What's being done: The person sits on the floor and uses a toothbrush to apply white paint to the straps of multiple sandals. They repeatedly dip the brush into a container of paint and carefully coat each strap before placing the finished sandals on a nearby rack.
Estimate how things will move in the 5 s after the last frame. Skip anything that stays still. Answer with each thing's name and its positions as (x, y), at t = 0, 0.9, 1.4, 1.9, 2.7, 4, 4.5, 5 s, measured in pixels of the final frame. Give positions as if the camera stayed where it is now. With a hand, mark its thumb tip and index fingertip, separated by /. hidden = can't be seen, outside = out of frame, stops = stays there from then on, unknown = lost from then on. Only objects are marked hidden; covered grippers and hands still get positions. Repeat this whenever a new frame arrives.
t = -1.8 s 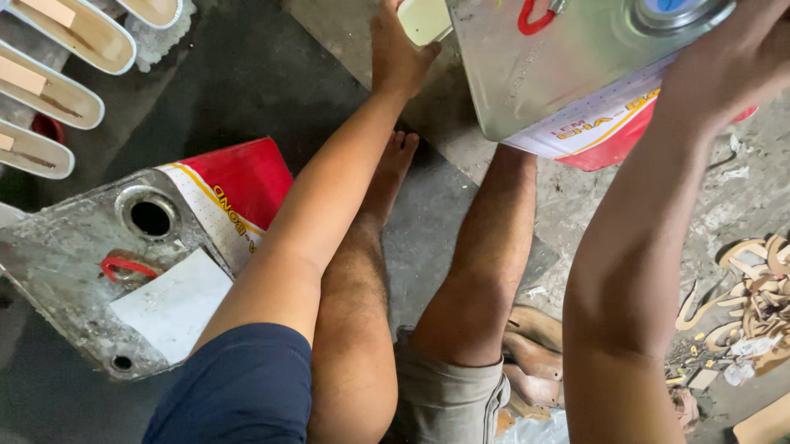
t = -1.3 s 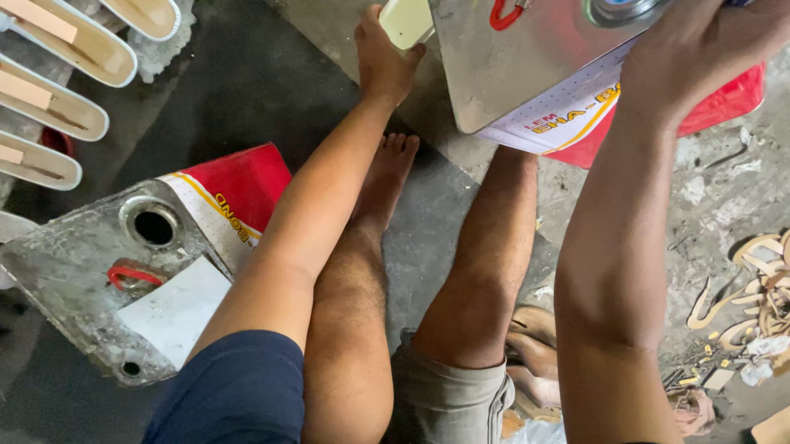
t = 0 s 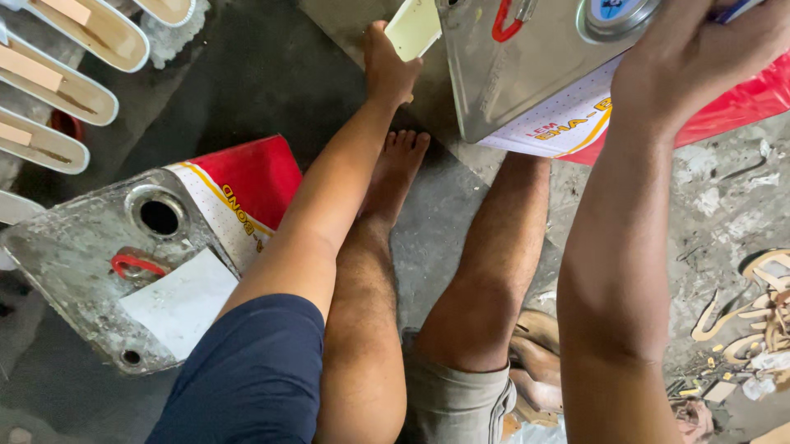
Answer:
clean red and white metal tin: (592, 68) (579, 88) (580, 93) (579, 89) (577, 97) hidden hidden (671, 106)
white plastic tub: (413, 27) (421, 52) (421, 52) (421, 52) (421, 52) (421, 52) (418, 46) (455, 40)
white and blue toothbrush: (741, 9) (706, 24) (678, 33) (653, 31) (627, 38) hidden hidden hidden
left hand: (420, 57)/(388, 21) (458, 69)/(486, 67) (455, 74)/(488, 73) (446, 74)/(486, 76) (445, 81)/(484, 83) (430, 73)/(458, 78) (422, 65)/(400, 29) (458, 50)/(436, 28)
right hand: outside/(720, 2) (683, 1)/(682, 22) (661, 5)/(666, 21) outside/(644, 13) (607, 12)/(618, 15) unknown

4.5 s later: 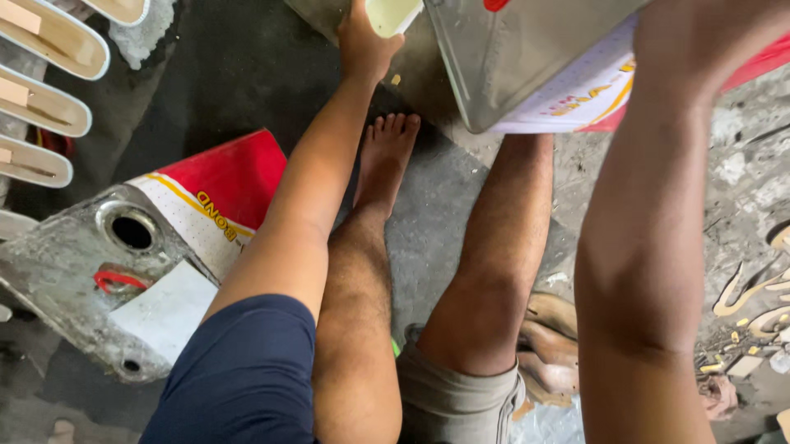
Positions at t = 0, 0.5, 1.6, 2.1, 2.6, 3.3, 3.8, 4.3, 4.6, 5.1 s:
clean red and white metal tin: hidden (675, 66) hidden (705, 194) stops
white plastic tub: (393, 12) (430, 2) (639, 12) (627, 34) (370, 180) (161, 299) (177, 397) stops
white and blue toothbrush: hidden hidden hidden hidden hidden (599, 279) (730, 80) (700, 34) (682, 7) outside
left hand: (403, 33)/outside (438, 11)/outside (562, 25)/outside (556, 58)/outside unknown

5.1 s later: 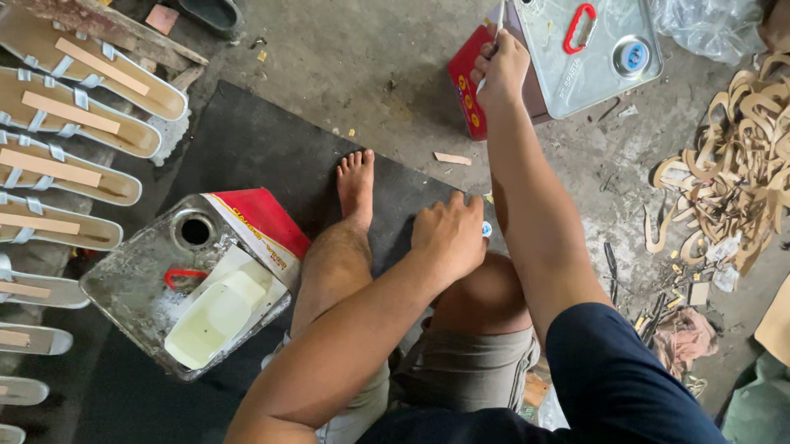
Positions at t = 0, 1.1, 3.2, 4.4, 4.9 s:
white and blue toothbrush: (499, 25) (536, 135) hidden (403, 11) (378, 245)
left hand: (479, 239)/(469, 211) (467, 217)/(455, 179) (485, 204)/(471, 184) outside outside
right hand: (503, 30)/(494, 34) (520, 141)/(531, 146) unknown

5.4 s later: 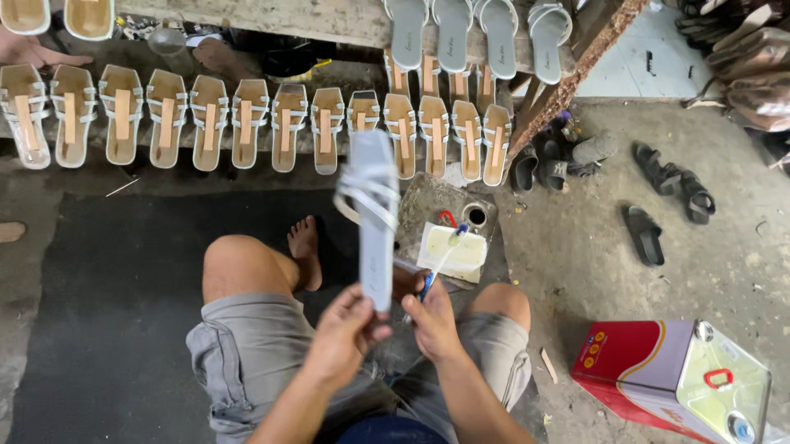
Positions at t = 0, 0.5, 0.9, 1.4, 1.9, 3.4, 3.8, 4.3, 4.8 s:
white and blue toothbrush: (434, 271) (482, 380) (492, 368) (504, 301) (508, 302) (455, 377) (461, 373) (468, 372) (473, 389)
white strappy sandal: (373, 220) (418, 336) (395, 372) (404, 352) (401, 341) (418, 332) (435, 356) (441, 376) (445, 387)
left hand: (368, 299)/(375, 286) (380, 319)/(390, 289) (362, 309)/(391, 310) (418, 385)/(389, 318) (419, 370)/(385, 317) (431, 378)/(414, 353) (440, 403)/(418, 346) (444, 428)/(426, 347) (442, 433)/(431, 343)
right hand: (407, 297)/(417, 284) (432, 421)/(461, 396) (479, 392)/(481, 382) (502, 304)/(500, 298) (514, 310)/(513, 305) (453, 382)/(452, 371) (461, 378)/(462, 368) (472, 374)/(471, 366) (474, 386)/(476, 380)

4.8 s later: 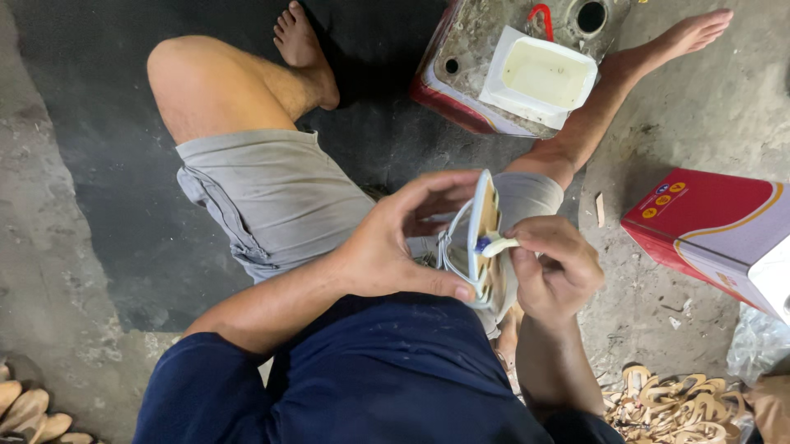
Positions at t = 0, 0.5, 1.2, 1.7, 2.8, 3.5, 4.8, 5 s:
white and blue toothbrush: (513, 243) (512, 256) (520, 246) (582, 296) (495, 212) (498, 212) (588, 121) (587, 97)
white strappy sandal: (481, 241) (481, 265) (477, 272) (476, 262) (460, 243) (456, 249) (445, 232) (445, 232)
left hand: (463, 297)/(476, 173) (453, 296)/(479, 177) (453, 296)/(484, 184) (450, 266)/(471, 170) (440, 195)/(452, 148) (441, 204)/(451, 154) (408, 164)/(461, 172) (411, 168)/(466, 181)
right hand: (516, 239)/(523, 234) (514, 255)/(523, 246) (524, 245)/(529, 235) (570, 264)/(569, 254) (499, 214)/(501, 202) (500, 216)/(505, 209) (577, 119)/(579, 111) (583, 95)/(585, 89)

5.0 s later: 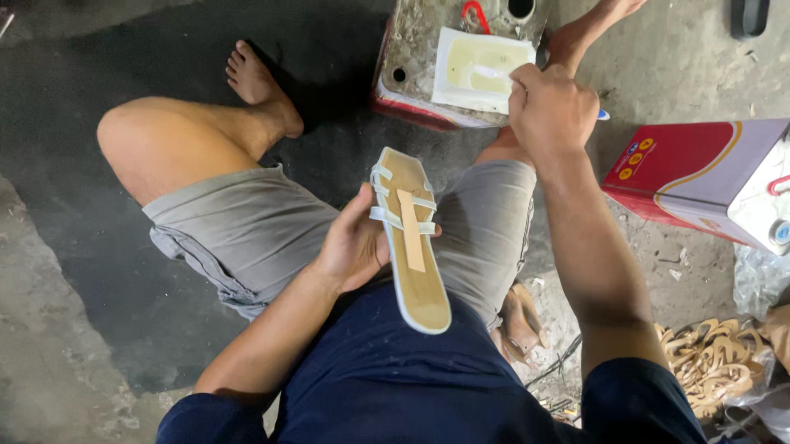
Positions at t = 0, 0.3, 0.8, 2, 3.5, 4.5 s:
white and blue toothbrush: (525, 84) (519, 132) (454, 212) (460, 240) (521, 307) (531, 82)
white strappy sandal: (410, 238) (404, 233) (427, 240) (421, 238) (400, 200) (391, 175)
left hand: (364, 183)/(422, 185) (356, 185)/(386, 154) (393, 213)/(391, 154) (409, 255)/(384, 149) (373, 197)/(356, 133) (409, 208)/(365, 143)
right hand: (520, 82)/(521, 76) (518, 134)/(518, 125) (456, 214)/(456, 206) (462, 241)/(463, 233) (476, 301)/(487, 271) (531, 87)/(527, 77)

